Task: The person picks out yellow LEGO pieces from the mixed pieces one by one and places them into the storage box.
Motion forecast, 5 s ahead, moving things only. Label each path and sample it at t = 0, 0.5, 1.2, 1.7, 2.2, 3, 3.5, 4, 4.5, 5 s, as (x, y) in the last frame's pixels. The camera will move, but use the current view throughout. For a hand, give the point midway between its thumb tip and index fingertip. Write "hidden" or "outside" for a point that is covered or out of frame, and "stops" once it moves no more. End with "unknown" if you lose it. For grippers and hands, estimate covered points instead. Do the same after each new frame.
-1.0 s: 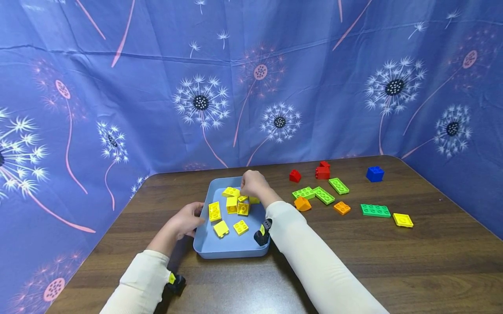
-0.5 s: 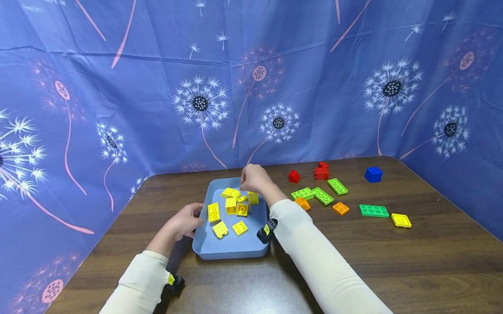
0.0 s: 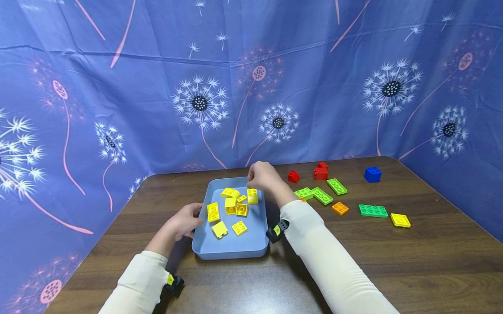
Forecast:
flat square yellow LEGO piece: (400, 221) (400, 221) (400, 221) (400, 221) (400, 221) (398, 219) (397, 219) (396, 218) (378, 211) (338, 205)
right hand: (254, 185) (273, 185) (309, 186) (335, 192) (366, 196) (402, 220) unknown

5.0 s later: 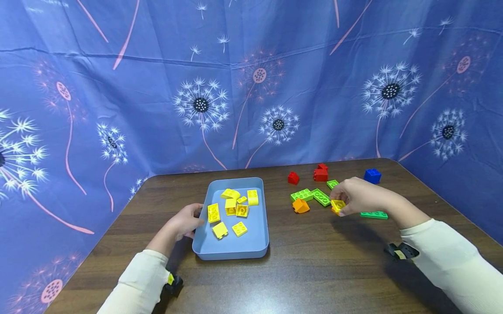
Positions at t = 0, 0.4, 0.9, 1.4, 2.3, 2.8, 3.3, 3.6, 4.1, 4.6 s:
flat square yellow LEGO piece: (337, 206) (310, 199) (277, 194) (251, 188) (224, 203) (230, 218) stops
right hand: (340, 210) (312, 206) (279, 201) (253, 194) (226, 209) (227, 213) (236, 209) (245, 207) (262, 208) unknown

